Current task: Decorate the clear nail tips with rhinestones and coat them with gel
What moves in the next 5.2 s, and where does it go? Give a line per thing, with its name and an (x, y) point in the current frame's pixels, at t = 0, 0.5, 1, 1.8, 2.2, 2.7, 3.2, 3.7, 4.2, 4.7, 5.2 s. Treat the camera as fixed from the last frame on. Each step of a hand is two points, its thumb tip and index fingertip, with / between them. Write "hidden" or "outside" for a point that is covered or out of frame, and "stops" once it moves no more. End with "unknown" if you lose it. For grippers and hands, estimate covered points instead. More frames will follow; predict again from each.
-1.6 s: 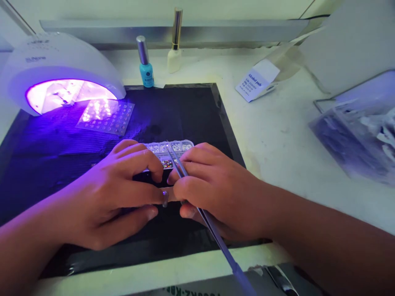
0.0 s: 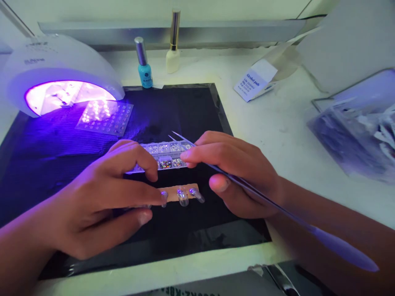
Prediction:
purple tweezers: (265, 196) (267, 196) (265, 196) (270, 156) (212, 156) (237, 157) (222, 145) (229, 137) (230, 129) (230, 128) (226, 134)
clear rhinestone compartment box: (160, 155) (161, 155) (162, 154) (158, 157) (152, 160) (143, 163) (147, 162) (156, 159) (165, 159) (167, 161) (175, 165)
left hand: (175, 203)/(196, 207) (178, 202)/(198, 209) (180, 202)/(196, 208) (164, 160)/(169, 162) (180, 163)/(190, 158) (196, 157)/(194, 153) (198, 157)/(197, 158) (195, 159)/(196, 160) (197, 172)/(189, 161) (200, 172)/(193, 163) (207, 169)/(214, 169)
right hand: (238, 189)/(210, 168) (239, 189)/(212, 168) (239, 188)/(212, 170) (246, 154)/(225, 148) (226, 165)/(212, 168) (235, 170)/(229, 171) (230, 164)/(231, 169) (229, 156)/(229, 162) (238, 148)/(237, 152) (237, 147)/(236, 148) (238, 154)/(236, 154)

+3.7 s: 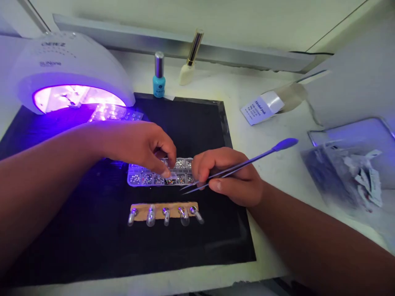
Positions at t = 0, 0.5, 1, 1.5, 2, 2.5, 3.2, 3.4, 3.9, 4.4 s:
purple tweezers: (238, 167) (239, 159) (239, 157) (234, 160) (263, 173) (273, 176) (264, 203) (265, 200) (264, 195) (263, 196)
clear rhinestone compartment box: (163, 173) (172, 173) (174, 174) (182, 180) (179, 175) (180, 172) (178, 179) stops
left hand: (199, 176)/(199, 174) (199, 186)/(192, 174) (201, 186)/(196, 176) (209, 184)/(215, 185) (215, 171)/(213, 178) (214, 173)/(205, 179) (214, 169)/(205, 176) stops
right hand: (236, 189)/(234, 189) (245, 181)/(242, 181) (244, 178)/(242, 177) (243, 184)/(241, 182) (241, 186)/(243, 190) (241, 189)/(249, 193) (229, 189)/(232, 198) (228, 186)/(228, 194) stops

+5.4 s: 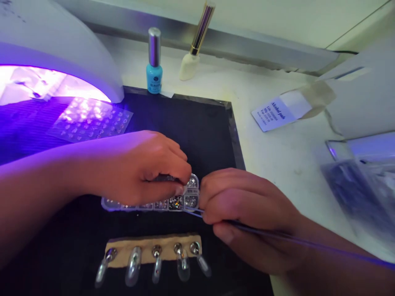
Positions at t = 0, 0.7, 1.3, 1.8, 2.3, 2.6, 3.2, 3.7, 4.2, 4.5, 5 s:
clear rhinestone compartment box: (153, 201) (111, 207) (144, 192) stops
left hand: (209, 186)/(198, 198) (190, 227)/(191, 208) (212, 249)/(221, 226) (217, 239)/(228, 228) (214, 256)/(232, 245) outside/(229, 286) (216, 288)/(222, 291) (213, 290)/(228, 284) outside/(235, 292) (219, 291)/(242, 286) (226, 294)/(226, 276)

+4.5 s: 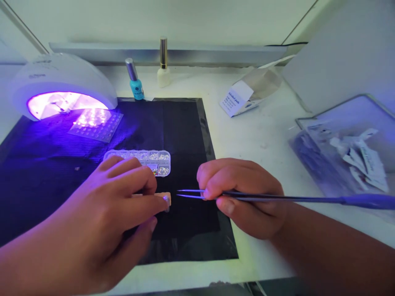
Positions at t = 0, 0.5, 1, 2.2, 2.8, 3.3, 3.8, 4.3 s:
left hand: (182, 206)/(201, 209) (190, 213)/(195, 211) (191, 212)/(195, 214) (184, 206)/(200, 209) (187, 206)/(199, 209) (190, 208)/(199, 210) (194, 206)/(199, 214) (191, 205)/(192, 211)
right hand: (243, 200)/(238, 206) (238, 196)/(237, 205) (239, 196)/(239, 208) (240, 194)/(243, 209) stops

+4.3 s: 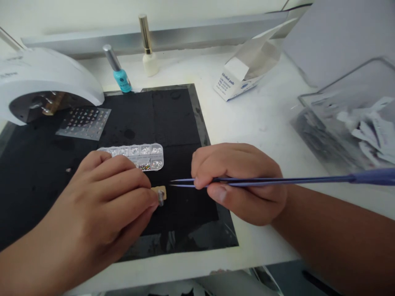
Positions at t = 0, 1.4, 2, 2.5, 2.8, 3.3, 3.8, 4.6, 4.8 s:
purple tweezers: (284, 181) (242, 117) (195, 155) (213, 158) (210, 162) (207, 169) (208, 170) (202, 162) (205, 162)
clear rhinestone compartment box: (131, 155) (120, 162) (131, 162) (136, 163) stops
left hand: (184, 198)/(186, 205) (178, 162)/(182, 150) (179, 153)/(181, 155) stops
right hand: (232, 180)/(233, 198) (211, 148)/(211, 159) (182, 158)/(188, 169) (185, 161)/(185, 168) (186, 162)/(187, 169) (183, 163)/(188, 175) (184, 163)/(186, 174) (181, 161)/(183, 167) (184, 160)/(183, 168)

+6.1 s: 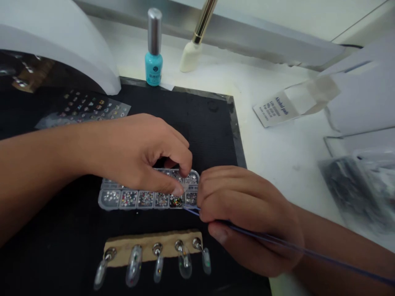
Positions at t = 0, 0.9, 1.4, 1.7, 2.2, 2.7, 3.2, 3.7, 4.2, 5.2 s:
purple tweezers: (290, 246) (278, 248) (279, 250) (279, 250) (279, 250) (274, 249) (274, 248) (278, 243) (278, 243) (288, 239)
right hand: (237, 220)/(240, 235) (232, 221)/(235, 236) (232, 223)/(234, 237) (231, 222)/(232, 235) (232, 225)/(232, 236) (237, 230)/(232, 240) (238, 232)/(235, 241) (231, 225)/(231, 235) (228, 224)/(230, 234) (242, 220)/(236, 227)

